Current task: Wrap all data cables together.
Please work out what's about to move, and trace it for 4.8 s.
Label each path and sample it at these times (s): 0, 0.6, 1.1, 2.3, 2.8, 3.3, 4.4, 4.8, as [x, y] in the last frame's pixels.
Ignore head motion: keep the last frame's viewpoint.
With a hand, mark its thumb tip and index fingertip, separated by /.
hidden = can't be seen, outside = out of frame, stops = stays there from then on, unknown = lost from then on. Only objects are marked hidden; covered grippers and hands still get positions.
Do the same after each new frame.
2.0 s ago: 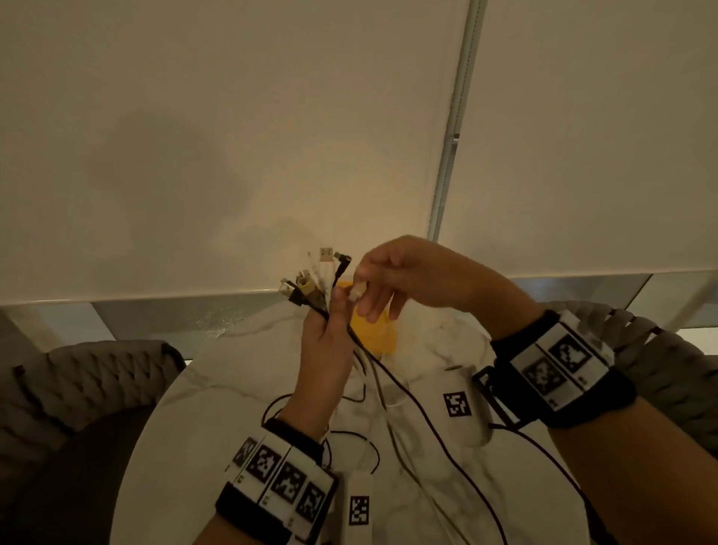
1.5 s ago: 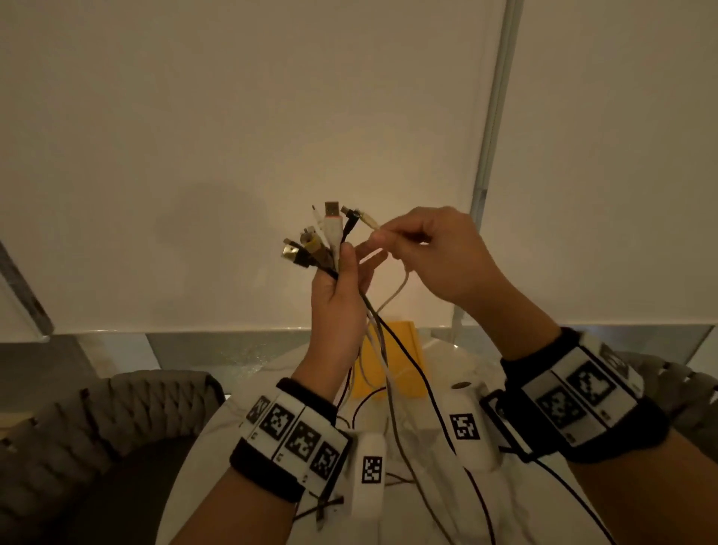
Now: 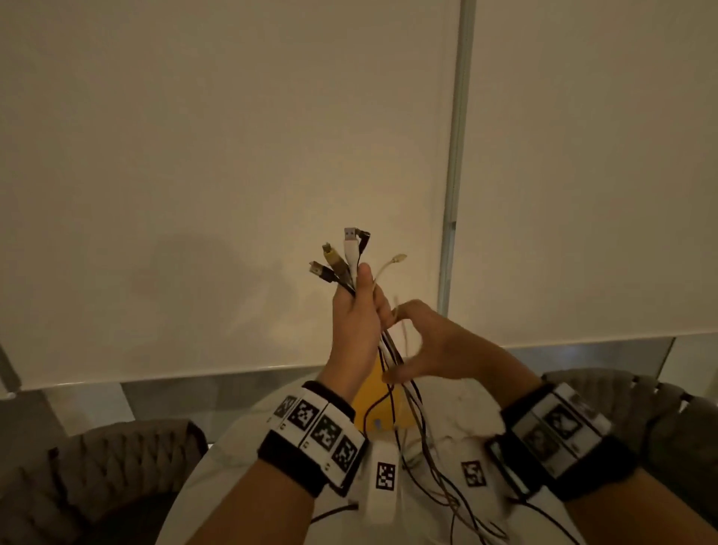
bundle of black and white data cables: [385, 343] [375, 284] [402, 234] [380, 356] [410, 388] [361, 388] [381, 421] [362, 422]
left hand: [364, 263]/[368, 297] [345, 244]/[343, 241] [314, 194]/[335, 203] [395, 288]/[394, 325] [432, 381]/[431, 424] [375, 345]/[376, 375] [375, 420]/[363, 441] [314, 401]/[302, 423]
right hand: [384, 377]/[388, 322] [400, 282]/[386, 308] [366, 197]/[393, 223] [392, 405]/[396, 413] [393, 306]/[442, 334] [363, 414]/[360, 412] [406, 424]/[418, 426] [467, 416]/[464, 423]

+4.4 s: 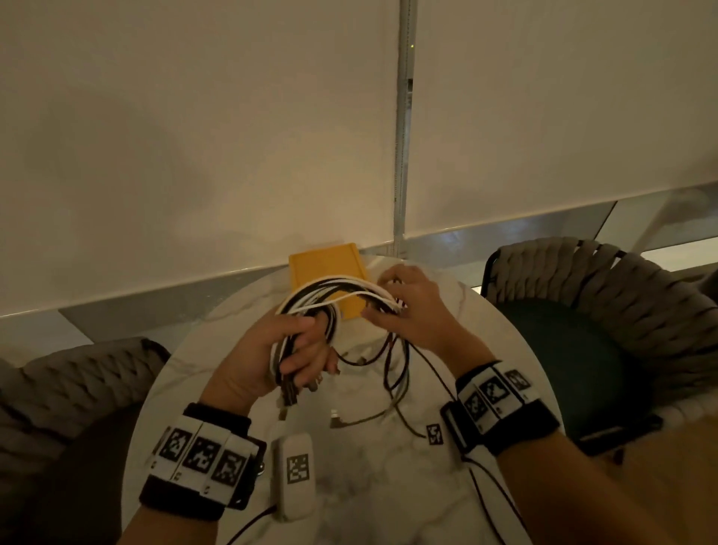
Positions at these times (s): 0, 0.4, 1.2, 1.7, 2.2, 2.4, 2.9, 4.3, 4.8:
bundle of black and white data cables: [331, 315] [312, 318] [349, 358] [325, 346] [326, 308] [312, 303] [312, 303] [263, 338] [238, 294]
left hand: [319, 316]/[307, 340] [251, 304]/[241, 329] [320, 352]/[311, 371] [277, 338]/[270, 355] [311, 284]/[300, 302] [281, 279]/[272, 300] [250, 287]/[246, 305] [213, 318]/[209, 336] unknown
right hand: [361, 313]/[375, 313] [425, 296]/[422, 303] [401, 313]/[395, 329] [457, 325]/[451, 331] [385, 284]/[361, 253] [382, 300]/[374, 305] [487, 258]/[481, 266] [401, 355]/[393, 370] [558, 417]/[558, 427]

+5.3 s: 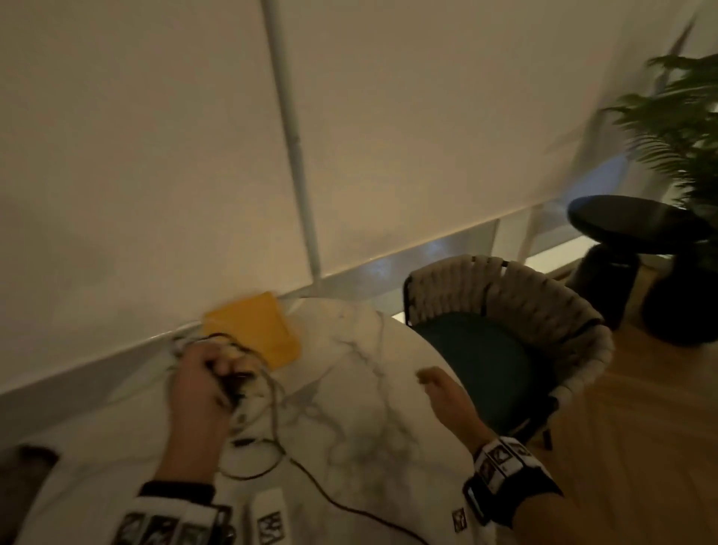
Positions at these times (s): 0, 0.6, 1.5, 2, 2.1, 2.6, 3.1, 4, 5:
bundle of black and white data cables: [238, 380] [227, 375] [204, 337] [234, 402] [237, 387] [179, 361] [237, 412] [199, 391] [251, 388]
left hand: [218, 341]/[210, 358] [243, 343]/[216, 373] [243, 324]/[229, 347] [250, 417]/[256, 411] [246, 388]/[255, 384] [191, 327]/[184, 342] [267, 410]/[264, 399] [180, 351]/[182, 375] [235, 363]/[268, 340]
right hand: [431, 390]/[421, 379] [226, 349]/[192, 325] [240, 384]/[232, 372] [235, 305]/[272, 326] [249, 297]/[265, 327] [256, 399]/[248, 416] [254, 336]/[265, 350] [257, 386]/[254, 386] [258, 355]/[258, 350]

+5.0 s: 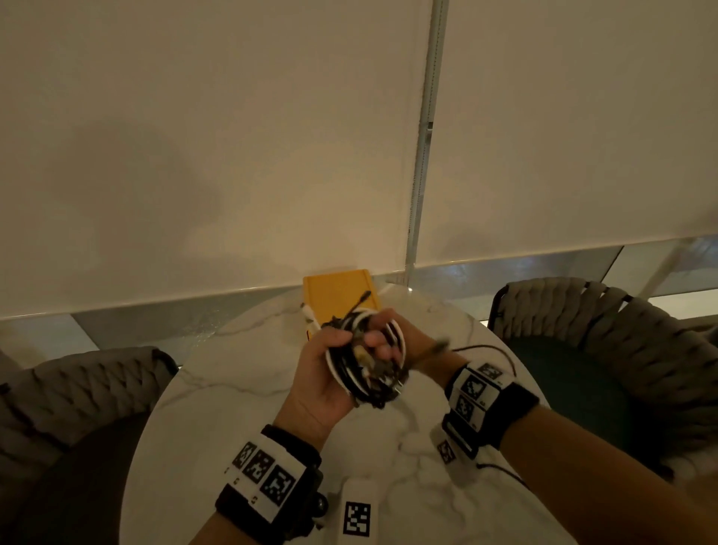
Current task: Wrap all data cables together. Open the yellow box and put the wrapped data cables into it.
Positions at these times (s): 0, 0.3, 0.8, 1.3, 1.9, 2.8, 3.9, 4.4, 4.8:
bundle of black and white data cables: [366, 357] [316, 343] [368, 352] [365, 358] [371, 347] [371, 318] [352, 364] [351, 363] [357, 360]
left hand: [368, 331]/[395, 317] [315, 306]/[319, 298] [373, 322]/[404, 308] [352, 303]/[406, 311] [382, 343]/[375, 333] [366, 282]/[383, 282] [324, 332]/[319, 321] [361, 332]/[361, 337] [349, 353]/[351, 343]
right hand: [373, 328]/[369, 323] [378, 372]/[369, 380] [361, 297]/[350, 289] [389, 357]/[379, 363] [385, 346]/[412, 363] [374, 277]/[368, 306] [338, 347]/[335, 339] [335, 354]/[334, 332] [340, 346]/[349, 342]

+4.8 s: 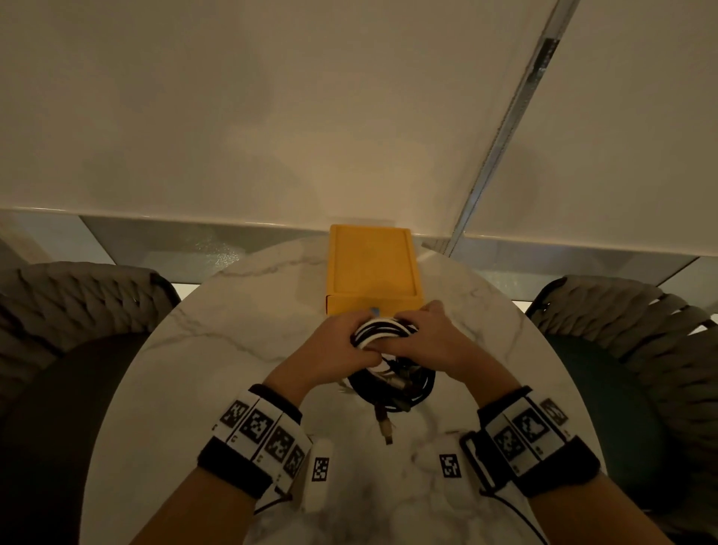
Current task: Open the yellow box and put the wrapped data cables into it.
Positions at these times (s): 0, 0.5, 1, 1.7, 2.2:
bundle of black and white data cables: [390, 365] [390, 306] [396, 271] [394, 323] [380, 339]
yellow box with sliding drawer: [374, 272] [374, 272] [369, 268] [375, 301] [375, 301]
left hand: [382, 354]/[386, 340] [361, 268]/[365, 283] [387, 304]/[392, 309] [348, 305]/[351, 315] [368, 323]/[371, 289]
right hand: [371, 341]/[382, 336] [394, 296]/[385, 283] [403, 270]/[391, 267] [395, 309]/[385, 313] [367, 379]/[371, 336]

